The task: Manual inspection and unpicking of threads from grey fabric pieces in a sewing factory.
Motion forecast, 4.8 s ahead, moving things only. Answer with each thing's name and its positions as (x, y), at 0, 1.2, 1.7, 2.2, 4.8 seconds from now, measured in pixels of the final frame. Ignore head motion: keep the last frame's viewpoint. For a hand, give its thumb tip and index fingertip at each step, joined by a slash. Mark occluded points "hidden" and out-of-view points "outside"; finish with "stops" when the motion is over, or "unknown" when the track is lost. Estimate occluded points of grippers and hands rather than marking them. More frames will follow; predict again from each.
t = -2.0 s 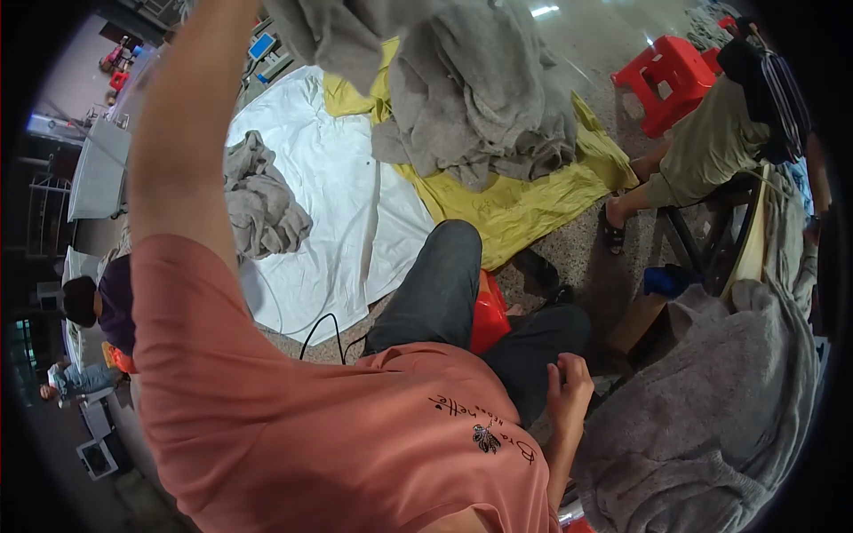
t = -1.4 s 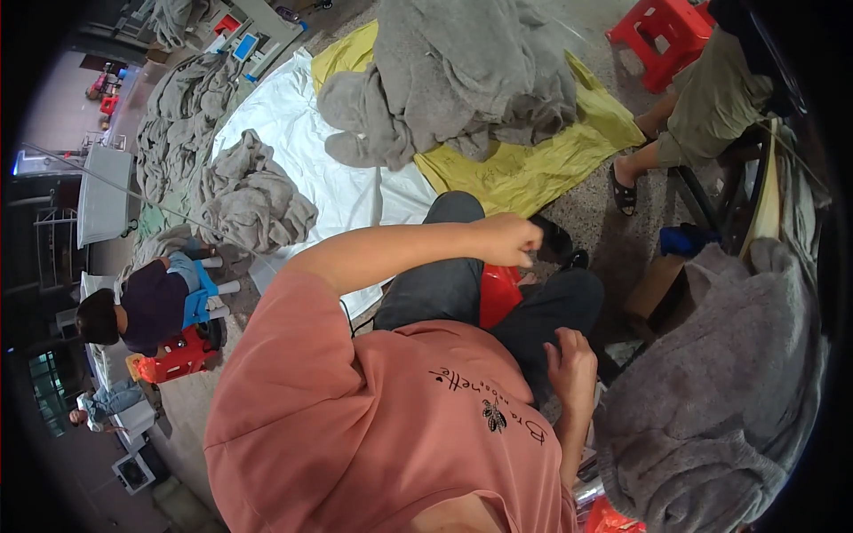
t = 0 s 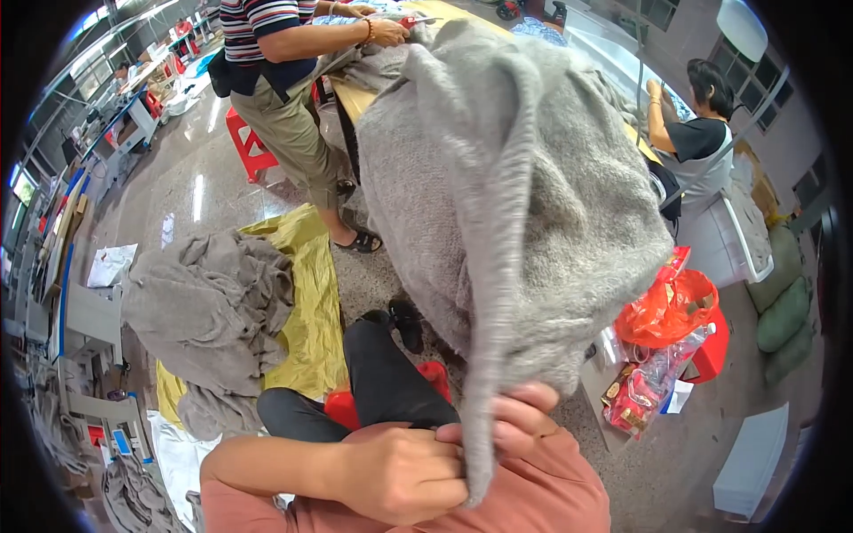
grey fuzzy knit garment: (513, 227) outside (311, 417) (284, 440) (209, 475)
left hand: (442, 488)/(432, 482) (626, 232)/(590, 207) (337, 433)/(314, 419) (293, 436)/(292, 429) unknown
right hand: (454, 409)/(485, 424) (500, 503)/(477, 525) (350, 414)/(323, 389) (350, 386)/(339, 374) (590, 236)/(557, 195)

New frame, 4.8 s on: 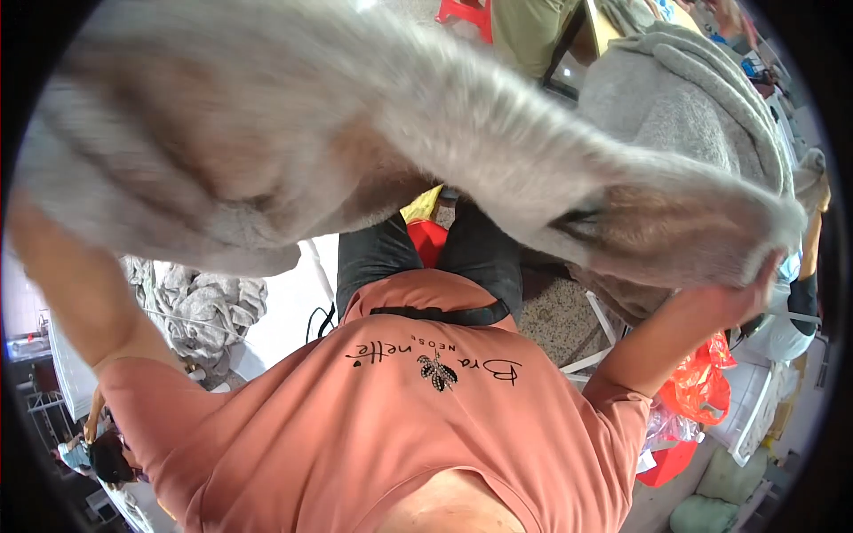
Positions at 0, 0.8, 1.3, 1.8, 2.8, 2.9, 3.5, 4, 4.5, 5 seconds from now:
grey fuzzy knit garment: (386, 133) (413, 183) (403, 190) (377, 205) (374, 203) stops
right hand: (776, 256)/(768, 221) (453, 215)/(456, 200) (457, 220)/(459, 218) (462, 208)/(461, 208) (469, 210)/(460, 203) (470, 210)/(460, 203) (470, 211)/(456, 204) (468, 215)/(461, 210) (457, 211)/(454, 212) (463, 197)/(462, 199)

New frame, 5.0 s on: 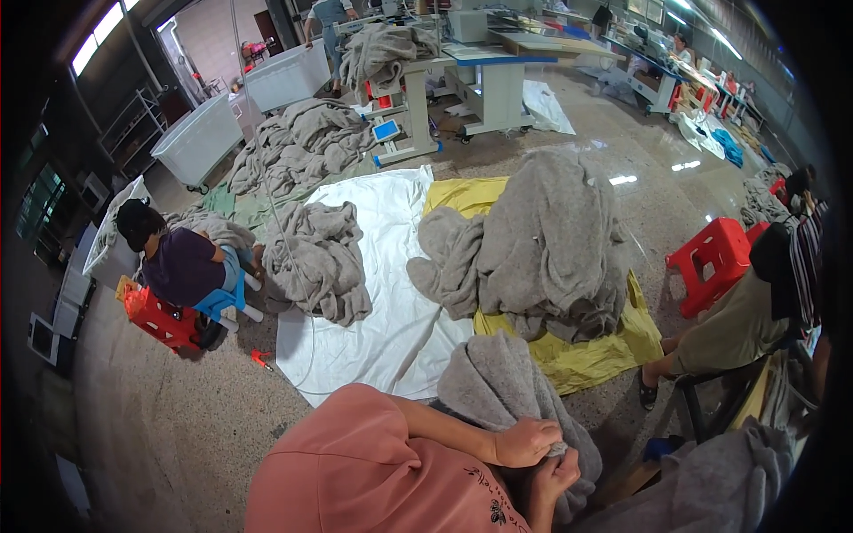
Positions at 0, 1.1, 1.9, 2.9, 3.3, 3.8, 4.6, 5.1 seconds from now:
grey fuzzy knit garment: (513, 397) (522, 400) (537, 411) (555, 428) (555, 422) (551, 423) (550, 418) (538, 415)
left hand: (550, 444)/(554, 441) (539, 457)/(540, 454) (538, 449)/(532, 450) (552, 440)/(549, 446) (553, 439)/(547, 446) (541, 451)/(538, 453) (537, 454)/(535, 453) (533, 450)/(534, 448)
right hand: (561, 457)/(559, 458) (539, 460)/(549, 447) (530, 457)/(531, 457) (552, 460)/(548, 462) (539, 455)/(540, 453) (549, 457)/(548, 454) (547, 455)/(546, 455) (531, 454)/(530, 459)

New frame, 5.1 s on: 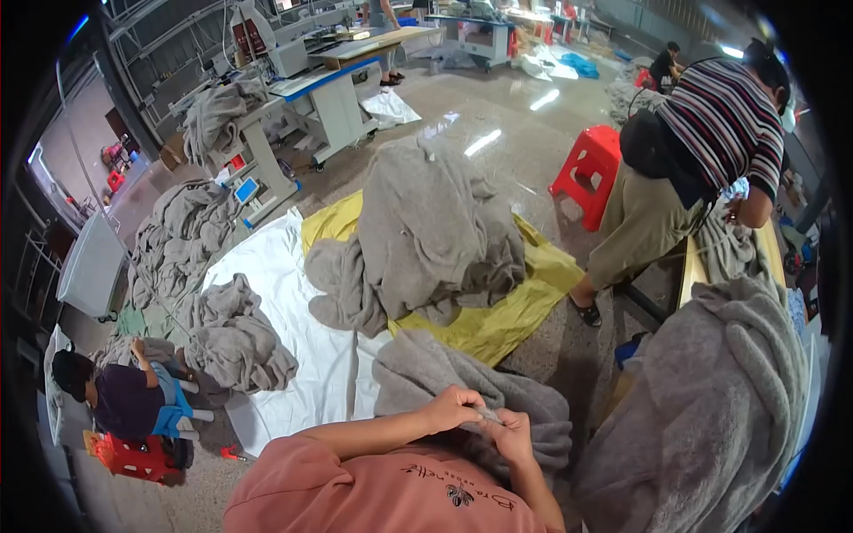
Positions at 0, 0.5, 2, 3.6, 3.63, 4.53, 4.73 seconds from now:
left hand: (480, 418)/(482, 416) (483, 410)/(486, 409) (482, 397)/(476, 399) (486, 406)/(483, 409) (485, 404)/(483, 408) (480, 411)/(478, 408) (479, 415)/(482, 410)
right hand: (480, 423)/(482, 428) (484, 416)/(484, 422) (525, 427)/(524, 419) (492, 422)/(491, 416) (492, 422)/(490, 415) (492, 413)/(489, 407) (490, 419)/(487, 408)

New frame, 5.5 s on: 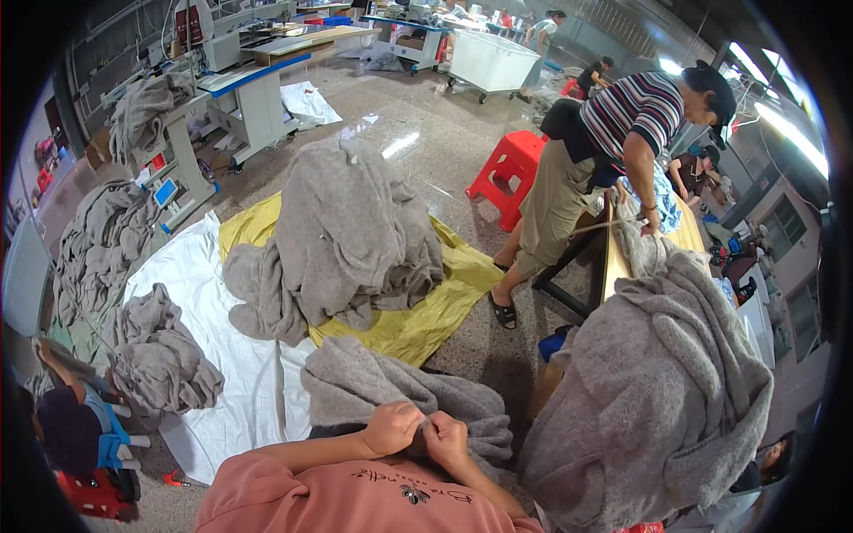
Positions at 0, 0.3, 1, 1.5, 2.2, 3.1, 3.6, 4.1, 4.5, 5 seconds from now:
left hand: (419, 418)/(418, 417) (414, 418)/(413, 418) (413, 424)/(411, 424) (408, 431)/(404, 430) (418, 423)/(415, 430) (434, 415)/(433, 418) (423, 417)/(422, 420) stops
right hand: (428, 422)/(429, 422) (424, 423)/(429, 424) (411, 434)/(410, 428) (423, 431)/(418, 428) (411, 438)/(411, 436) (422, 445)/(416, 440) (431, 427)/(429, 424) stops

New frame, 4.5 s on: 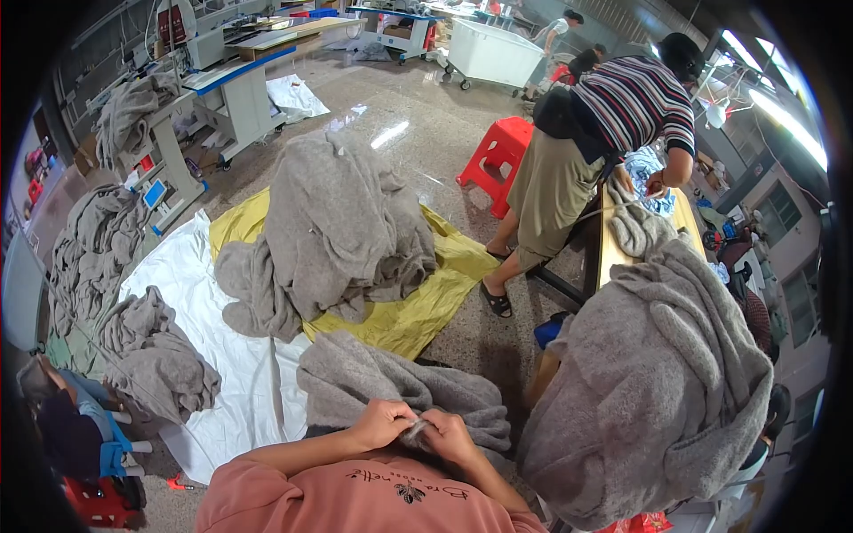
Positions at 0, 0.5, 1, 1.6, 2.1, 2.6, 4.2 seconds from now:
left hand: (411, 422)/(416, 419) (413, 415)/(412, 416) (400, 408)/(398, 406) (405, 407)/(403, 402) (411, 418)/(408, 416) (409, 421)/(405, 418) (415, 400)/(413, 404)
right hand: (425, 427)/(420, 420) (423, 424)/(424, 424) (445, 413)/(444, 410) (446, 416)/(441, 411) (411, 426)/(414, 427) (414, 427)/(414, 424) (430, 446)/(428, 442)

